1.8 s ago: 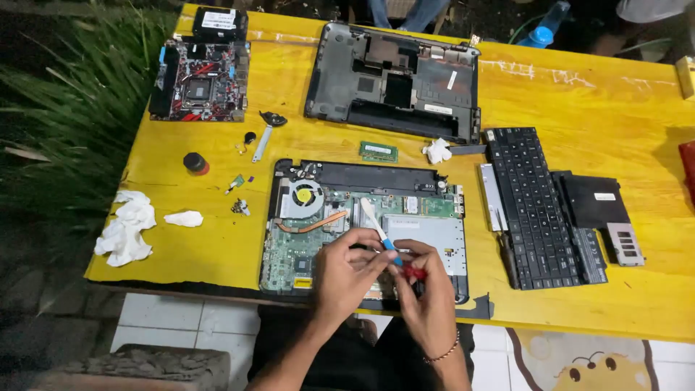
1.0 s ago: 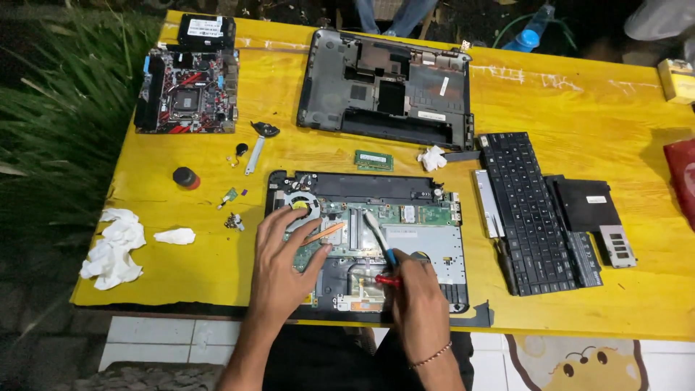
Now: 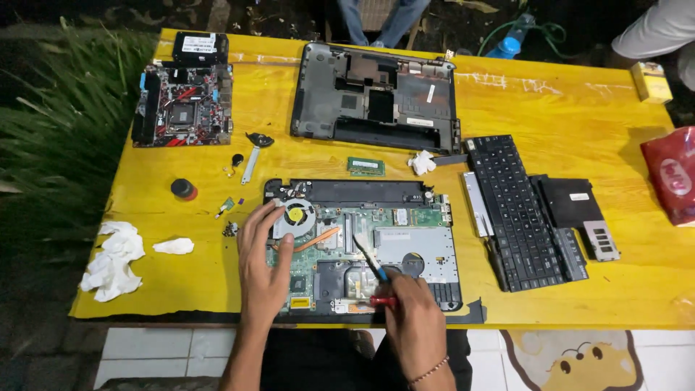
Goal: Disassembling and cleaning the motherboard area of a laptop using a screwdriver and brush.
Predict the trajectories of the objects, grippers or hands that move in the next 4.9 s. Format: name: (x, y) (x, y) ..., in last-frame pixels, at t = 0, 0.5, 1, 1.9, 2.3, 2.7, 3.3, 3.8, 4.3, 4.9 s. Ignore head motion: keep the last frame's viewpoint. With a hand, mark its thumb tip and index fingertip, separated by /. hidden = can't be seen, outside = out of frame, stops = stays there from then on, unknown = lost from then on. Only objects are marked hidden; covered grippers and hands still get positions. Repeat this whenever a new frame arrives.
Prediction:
blue and white toothbrush: (382, 274) (381, 261) (388, 263) (382, 271) (372, 254) (364, 259) (363, 275) (386, 266) (396, 265) (396, 266)
red-handled screwdriver: (371, 300) (372, 285) (381, 293) (372, 297) (357, 279) (343, 285) (345, 302) (393, 295) (402, 306) (402, 306)
left hand: (288, 237)/(284, 210) (301, 239)/(296, 213) (321, 247)/(306, 213) (351, 253)/(349, 211) (349, 251)/(349, 210) (348, 252)/(348, 211) (343, 246)/(341, 203) (327, 217)/(328, 218) (303, 201)/(305, 200) (307, 219)/(305, 227)
right hand: (388, 304)/(383, 280) (387, 285)/(385, 273) (399, 296)/(398, 290) (392, 301)/(386, 290) (382, 286)/(378, 277) (371, 287)/(367, 270) (364, 292)/(365, 295) (390, 284)/(403, 308) (398, 280)/(407, 308) (400, 281)/(409, 311)

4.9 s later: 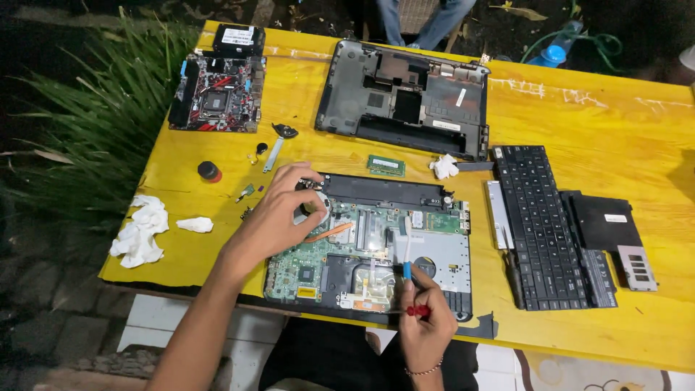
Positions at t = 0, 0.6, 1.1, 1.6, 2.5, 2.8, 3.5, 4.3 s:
blue and white toothbrush: (407, 269) (408, 271) (402, 271) (377, 266) (407, 282) (414, 276) stops
red-handled screwdriver: (409, 311) (409, 313) (405, 310) (365, 295) (401, 318) (400, 305) (414, 303) (419, 307)
left hand: (323, 213)/(321, 221) (312, 222)/(325, 203) (326, 235)/(328, 202) (360, 251)/(362, 209) (335, 214)/(342, 196) (348, 222)/(349, 206) (354, 238)/(365, 220) (333, 206)/(337, 199)
right hand: (410, 286)/(416, 317) (409, 286)/(416, 318) (403, 285)/(414, 318) (374, 285)/(377, 298) (409, 304)/(411, 320) (411, 296)/(420, 318) (416, 287)/(432, 317) (417, 288)/(434, 320)

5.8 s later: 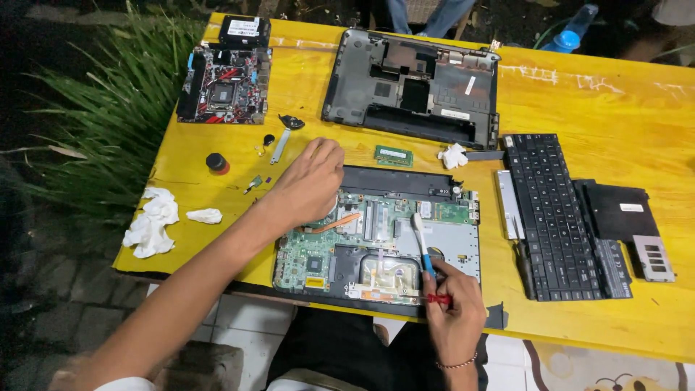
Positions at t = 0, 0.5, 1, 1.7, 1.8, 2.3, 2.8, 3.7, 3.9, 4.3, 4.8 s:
blue and white toothbrush: (427, 263) (427, 263) (427, 263) (406, 256) (392, 253) (380, 258) (377, 247) (375, 258) (376, 268) (386, 265) (384, 255)
red-handled screwdriver: (427, 298) (428, 297) (428, 297) (391, 282) (377, 275) (360, 280) (352, 266) (351, 279) (353, 295) (365, 289) (358, 276)
left hand: (327, 184)/(332, 175) (331, 188)/(334, 176) (332, 191)/(328, 192) (368, 215)/(373, 197) (367, 216)/(372, 197) (368, 215)/(369, 199) (369, 214)/(370, 199) (356, 211)/(372, 199) (357, 211)/(372, 199) (361, 213)/(371, 199) (362, 217)/(371, 199)
right hand: (427, 279)/(444, 310) (426, 278)/(444, 308) (425, 278)/(442, 308) (403, 273)/(409, 290) (392, 274)/(393, 279) (385, 284)/(381, 276) (383, 268)/(373, 266) (374, 278)/(371, 274) (379, 294)/(373, 293) (389, 283)/(383, 284) (379, 272)/(381, 272)

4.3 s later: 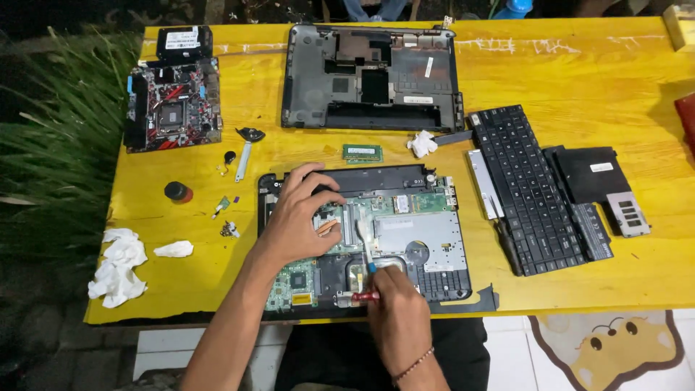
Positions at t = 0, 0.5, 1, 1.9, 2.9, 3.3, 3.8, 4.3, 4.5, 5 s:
blue and white toothbrush: (371, 267) (368, 258) (370, 270) (376, 252) (392, 256) (429, 264) (433, 261) (440, 269) stops
red-handled screwdriver: (354, 296) (345, 284) (352, 301) (352, 279) (380, 281) (419, 288) (467, 267) (505, 252) (510, 256) (511, 256)
left hand: (335, 221)/(344, 205) (338, 225)/(344, 205) (338, 221)/(342, 206) (338, 223)/(342, 205) (337, 223)/(341, 205) (338, 221)/(340, 207) (327, 203)/(334, 191) (334, 212)/(330, 212) (324, 197)/(320, 197) (297, 176)/(293, 179)
right hand: (377, 286)/(371, 289) (365, 277)/(367, 276) (369, 287)/(370, 292) (377, 277)/(373, 272) (394, 275)/(396, 282) (431, 276)/(437, 282) (445, 270)/(471, 284) (486, 248)/(497, 271) (490, 251)/(492, 267) (492, 253)/(501, 276)

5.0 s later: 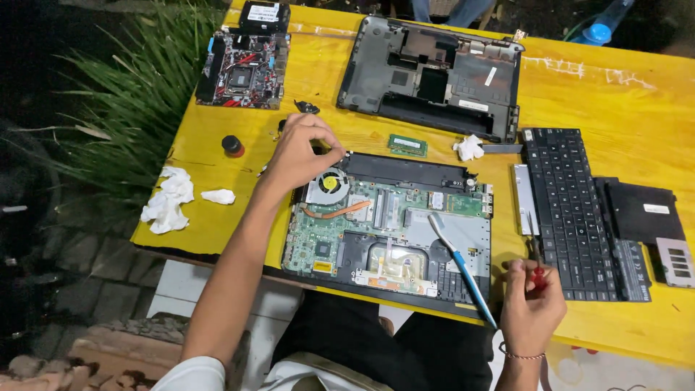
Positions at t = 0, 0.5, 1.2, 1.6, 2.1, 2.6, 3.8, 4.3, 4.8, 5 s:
blue and white toothbrush: (462, 268) (462, 268) (462, 268) (462, 268) (462, 268) (462, 268) (468, 262) (423, 268) (397, 251) (397, 237)
red-handled screwdriver: (538, 272) (539, 275) (537, 271) (537, 273) (538, 274) (535, 274) (473, 282) (411, 295) (372, 279) (369, 257)
left hand: (343, 150)/(338, 153) (328, 147)/(330, 139) (331, 156)/(333, 159) (329, 154)/(335, 159) (335, 157)/(344, 158) (324, 146)/(332, 146) (317, 154)/(327, 154) (379, 225)/(385, 190) stops
right hand: (518, 265)/(523, 290) (520, 265)/(525, 292) (519, 265)/(522, 290) (518, 265)/(520, 286) (519, 264)/(521, 285) (518, 263)/(519, 288) (480, 289)/(488, 293) (424, 296)/(425, 291) (393, 275)/(392, 281) (389, 263)/(389, 261)

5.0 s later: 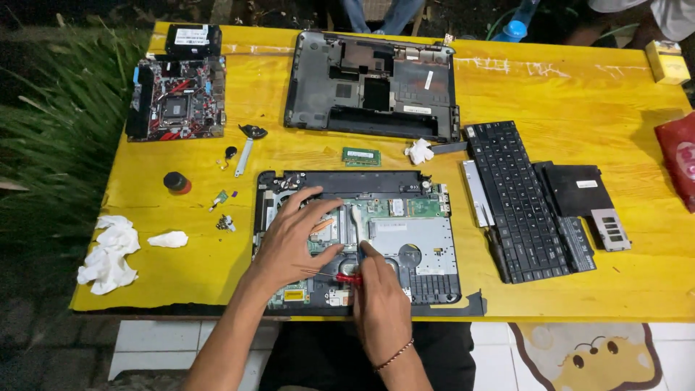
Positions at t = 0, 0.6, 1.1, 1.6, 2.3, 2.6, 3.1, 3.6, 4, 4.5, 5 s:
blue and white toothbrush: (362, 253) (370, 258) (364, 255) (359, 265) (369, 268) (373, 267) (360, 271) (370, 264) (364, 253) stops
red-handled screwdriver: (338, 277) (348, 284) (346, 276) (344, 292) (357, 293) (362, 292) (346, 298) (356, 293) (346, 277) stops
right hand: (358, 279)/(358, 278) (364, 289)/(370, 283) (354, 277)/(362, 286) (358, 291)/(362, 301) (362, 292)/(372, 297) (368, 293)/(375, 293) (361, 301)/(366, 305) (365, 285)/(373, 298) (355, 276)/(363, 283) stops

